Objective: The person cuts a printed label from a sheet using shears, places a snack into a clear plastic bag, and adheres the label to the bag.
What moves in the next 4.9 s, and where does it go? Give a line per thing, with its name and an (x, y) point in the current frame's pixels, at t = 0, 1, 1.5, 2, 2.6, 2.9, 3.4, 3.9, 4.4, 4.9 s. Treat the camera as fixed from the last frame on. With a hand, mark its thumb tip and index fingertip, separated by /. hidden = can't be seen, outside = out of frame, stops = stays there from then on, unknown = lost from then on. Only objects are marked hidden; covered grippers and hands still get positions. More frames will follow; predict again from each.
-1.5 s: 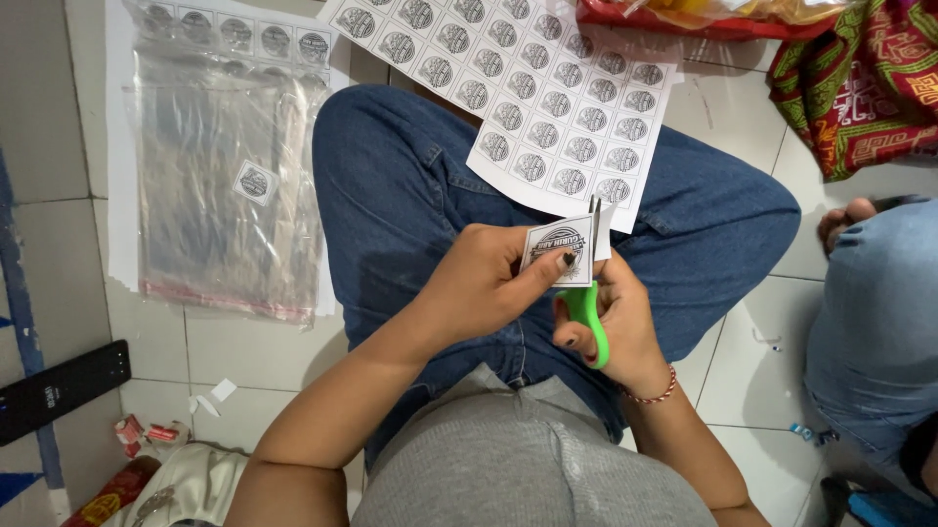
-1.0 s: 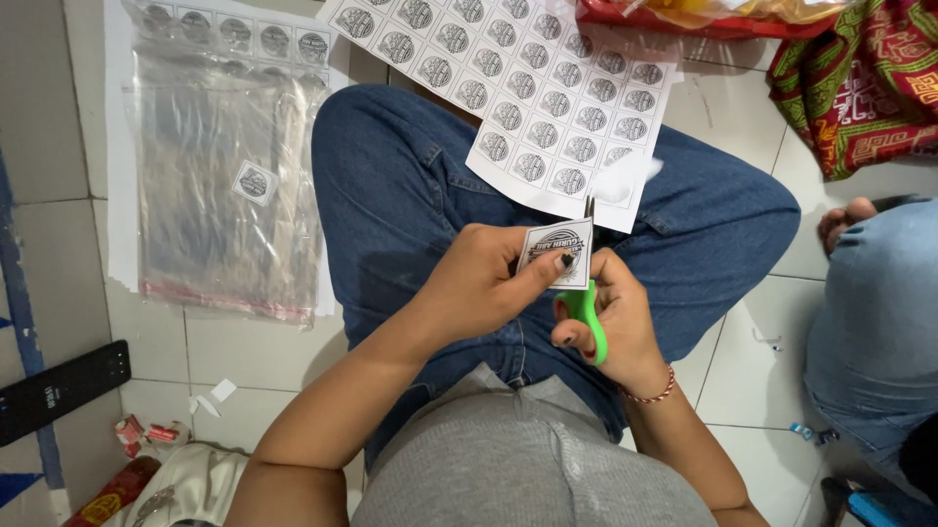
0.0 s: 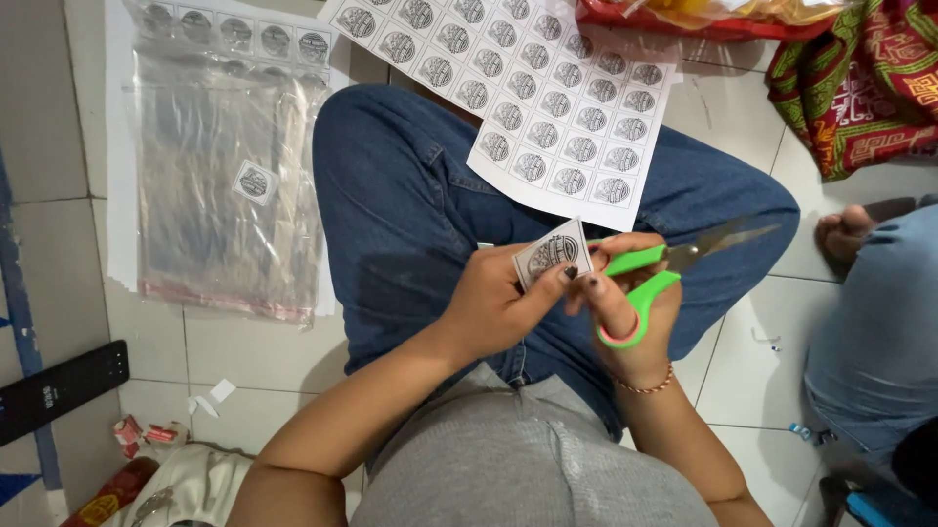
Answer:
green-handled scissors: (667, 261) (589, 309) stops
left hand: (577, 273)/(570, 294) (560, 272)/(532, 308) (563, 272)/(526, 312) (562, 269)/(525, 309) (555, 264)/(519, 305) (556, 262)/(520, 303) (554, 271)/(527, 309) (558, 280)/(545, 312) stops
right hand: (595, 274)/(609, 247) (551, 381)/(559, 313) (547, 379)/(555, 311) (546, 376)/(557, 317) (545, 361)/(563, 316) (543, 359)/(562, 318) (551, 369)/(564, 315) (551, 382)/(554, 304) (552, 383)/(553, 297) (548, 375)/(557, 303)

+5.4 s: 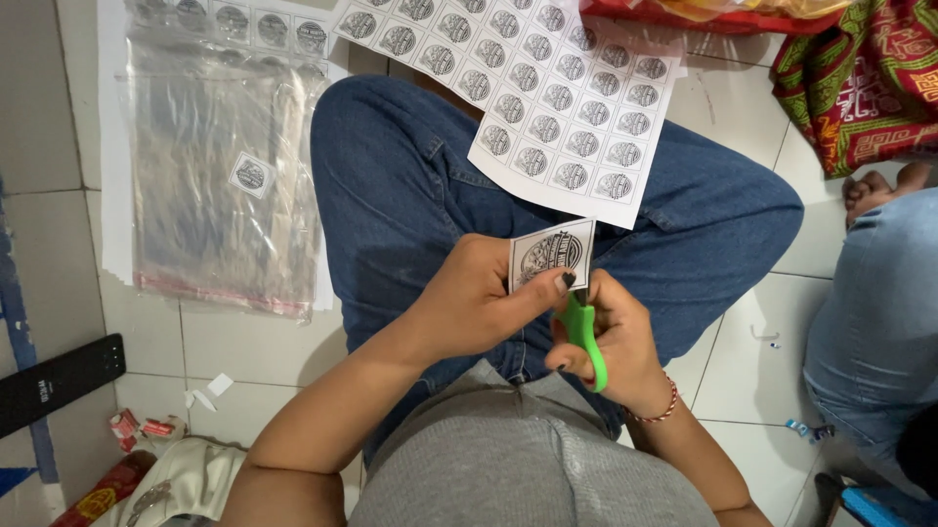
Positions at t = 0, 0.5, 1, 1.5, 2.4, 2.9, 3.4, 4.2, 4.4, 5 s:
green-handled scissors: (582, 300) (686, 251) (678, 252) (593, 323) (590, 322) (588, 322) (587, 320) (581, 314) stops
square printed label: (551, 256) (555, 289) (547, 252) (548, 263) (550, 266) (548, 266) (549, 264) (542, 257) stops
left hand: (559, 280)/(545, 311) (558, 312)/(536, 337) (567, 268)/(559, 292) (559, 287)/(565, 303) (564, 290)/(563, 307) (564, 290)/(567, 307) (562, 285)/(562, 303) (555, 279)/(554, 300) (557, 279)/(551, 301) (556, 278)/(540, 309)
right hand: (547, 359)/(568, 314) (598, 271)/(630, 223) (602, 262)/(623, 235) (556, 398)/(557, 318) (550, 403)/(551, 313) (554, 400)/(551, 309) (546, 397)/(551, 322) (535, 372)/(558, 330) stops

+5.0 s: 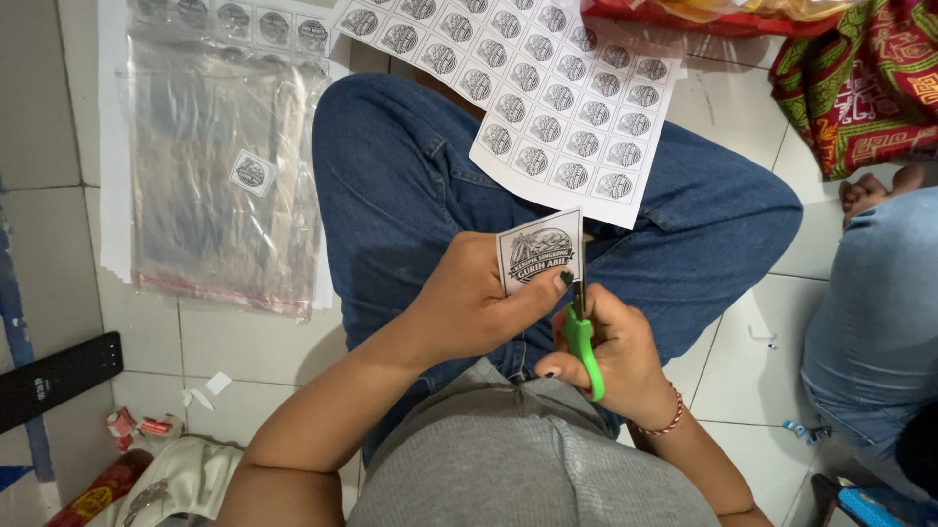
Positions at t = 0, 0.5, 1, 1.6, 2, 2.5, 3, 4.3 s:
green-handled scissors: (579, 310) (577, 311) (576, 314) (583, 311) (584, 311) (582, 312) (585, 315) (687, 273)
square printed label: (539, 252) (538, 251) (535, 251) (547, 269) (550, 277) (547, 278) (552, 282) (548, 304)
left hand: (556, 276)/(540, 306) (559, 278)/(539, 310) (543, 263)/(544, 296) (556, 275)/(550, 313) (564, 278)/(542, 323) (555, 281)/(548, 323) (565, 281)/(538, 333) (556, 310)/(523, 346)
right hand: (532, 366)/(558, 329) (533, 370)/(555, 329) (534, 372)/(557, 332) (539, 390)/(551, 316) (537, 389)/(551, 310) (537, 390)/(549, 309) (545, 389)/(553, 312) (594, 293)/(628, 244)

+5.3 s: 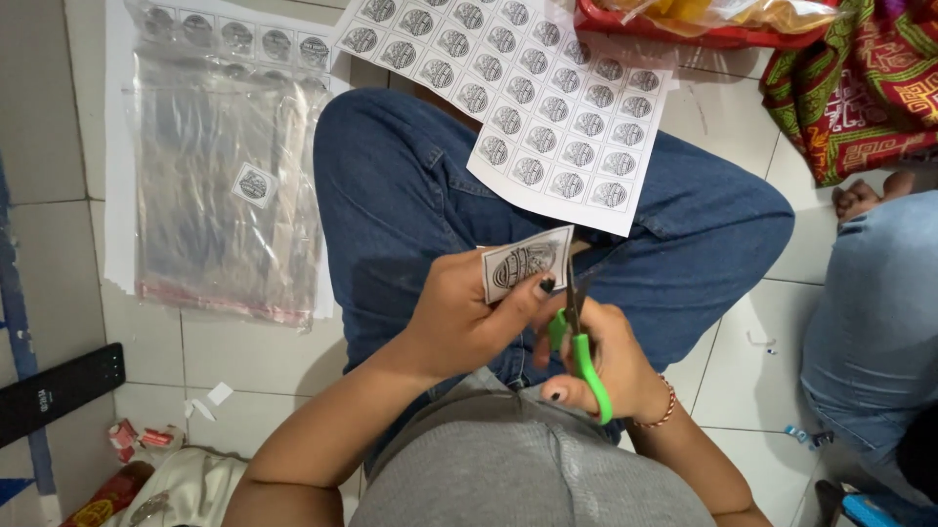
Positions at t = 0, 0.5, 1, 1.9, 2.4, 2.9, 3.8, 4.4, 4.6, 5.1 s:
left hand: (545, 281)/(547, 290) (555, 284)/(543, 321) (550, 284)/(537, 318) (542, 274)/(523, 315) (542, 274)/(518, 319) (540, 271)/(525, 319) (547, 278)/(540, 307) (541, 279)/(525, 301) (534, 264)/(517, 305) (534, 266)/(510, 320)
right hand: (537, 399)/(536, 330) (529, 405)/(536, 341) (533, 407)/(535, 343) (529, 397)/(530, 339) (524, 391)/(533, 344) (519, 379)/(530, 338) (519, 374)/(534, 339) (519, 382)/(535, 341) (520, 379)/(535, 338) (518, 387)/(531, 334)

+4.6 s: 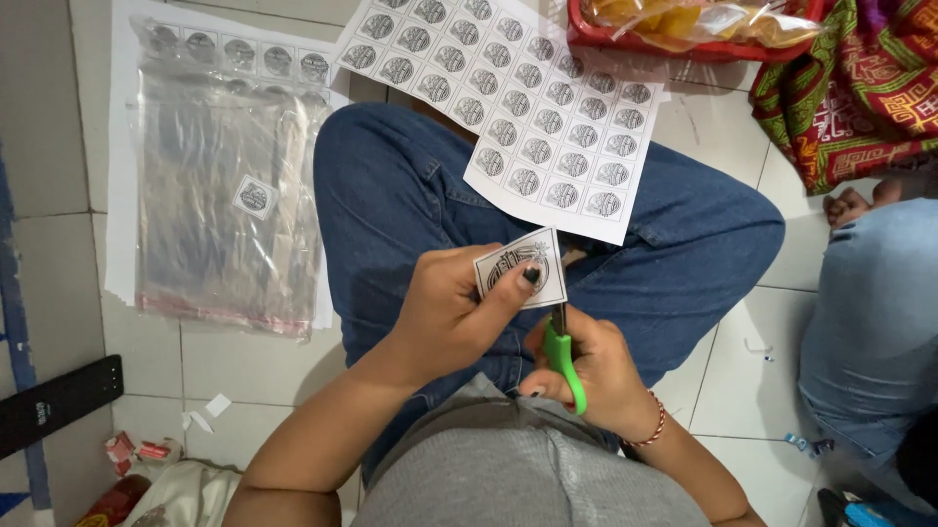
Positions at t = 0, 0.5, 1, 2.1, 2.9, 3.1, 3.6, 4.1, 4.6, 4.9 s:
square printed label: (520, 271) (521, 284) (523, 287) (518, 287) (520, 284) (519, 283) (521, 285) (523, 295) (517, 304) (515, 304)
left hand: (527, 273)/(512, 313) (527, 275)/(505, 327) (530, 294)/(519, 314) (523, 294)/(518, 312) (524, 291)/(510, 315) (525, 290)/(511, 313) (530, 291)/(515, 314) (530, 301)/(518, 323) (509, 321)/(512, 326) (508, 320)/(511, 320)
right hand: (516, 386)/(531, 346) (514, 394)/(526, 341) (537, 408)/(526, 331) (529, 398)/(521, 342) (526, 395)/(524, 344) (522, 391)/(526, 341) (526, 391)/(525, 330) (547, 397)/(522, 321) (547, 375)/(528, 310) (542, 363)/(522, 298)

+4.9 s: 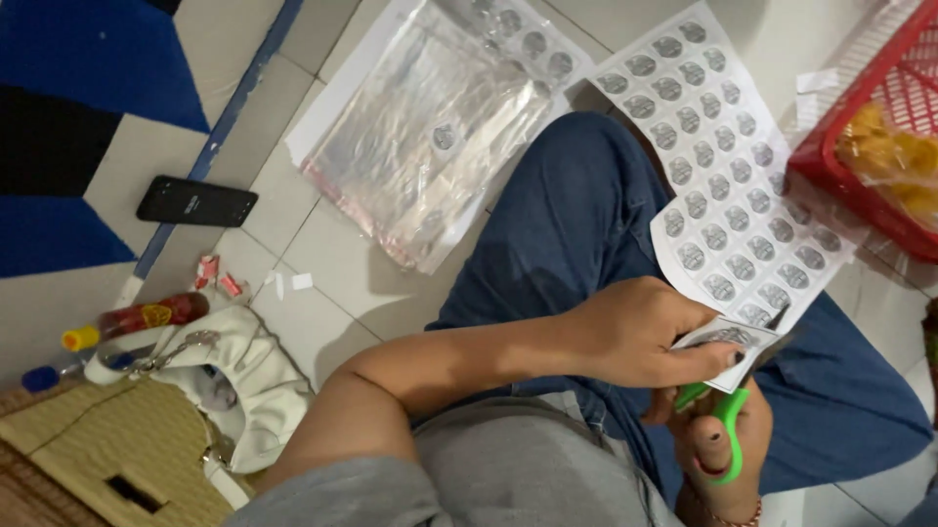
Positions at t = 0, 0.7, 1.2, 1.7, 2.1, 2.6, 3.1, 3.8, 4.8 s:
green-handled scissors: (731, 388) (729, 377) (781, 393) (782, 400) (779, 402) (753, 409) (807, 369) (719, 342) (698, 337)
square printed label: (725, 350) (701, 341) (738, 350) (740, 360) (740, 361) (737, 361) (742, 342) (747, 324) (778, 304)
left hand: (718, 359)/(701, 361) (700, 347)/(681, 361) (742, 362)/(732, 380) (747, 371)/(730, 388) (743, 370)/(720, 387) (741, 372)/(731, 385) (749, 346)/(703, 369) (736, 323)/(723, 336) (757, 306)/(776, 296)
right hand: (710, 414)/(685, 348) (671, 424)/(659, 363) (708, 442)/(677, 371) (703, 439)/(680, 376) (704, 440)/(680, 385) (685, 433)/(673, 377) (712, 371)/(756, 339) (681, 354)/(701, 349) (877, 364)/(845, 308)

